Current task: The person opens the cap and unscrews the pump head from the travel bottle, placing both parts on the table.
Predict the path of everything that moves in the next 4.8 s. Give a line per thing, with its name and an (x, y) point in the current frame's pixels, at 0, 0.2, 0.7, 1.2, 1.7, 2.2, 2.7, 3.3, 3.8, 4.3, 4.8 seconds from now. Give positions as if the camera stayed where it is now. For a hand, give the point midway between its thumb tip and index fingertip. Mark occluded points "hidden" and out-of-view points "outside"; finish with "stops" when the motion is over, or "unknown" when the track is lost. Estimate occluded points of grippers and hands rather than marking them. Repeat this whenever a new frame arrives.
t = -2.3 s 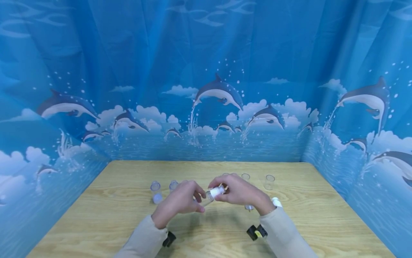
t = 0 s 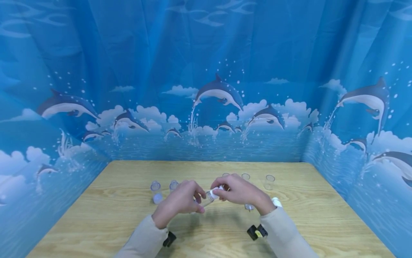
white pump head: (216, 191) (216, 191) (217, 191) (218, 191) (216, 193) (216, 191) (217, 191) (218, 191) (220, 191) (226, 187) (228, 186)
right hand: (211, 192) (210, 193) (211, 195) (211, 195) (210, 191) (210, 194) (210, 195) (209, 194) (212, 194) (219, 192) (221, 191)

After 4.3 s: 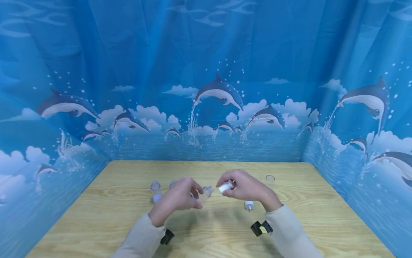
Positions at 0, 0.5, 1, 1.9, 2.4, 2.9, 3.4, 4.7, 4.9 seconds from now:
white pump head: (226, 187) (228, 186) (229, 185) (234, 200) (231, 202) stops
right hand: (219, 192) (221, 191) (224, 190) (228, 196) (225, 196) (223, 199) (222, 197) stops

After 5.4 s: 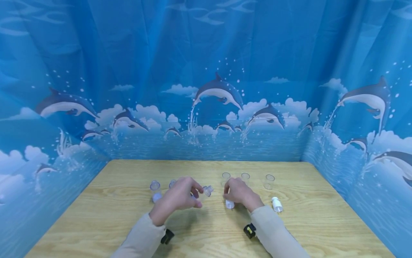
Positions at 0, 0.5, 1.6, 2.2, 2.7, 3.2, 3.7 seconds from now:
clear travel bottle body: (202, 194) (202, 194) (202, 194) (201, 192) (200, 188) (195, 185) (195, 186)
left hand: (202, 201) (202, 201) (202, 202) (202, 199) (201, 194) (196, 191) (194, 193)

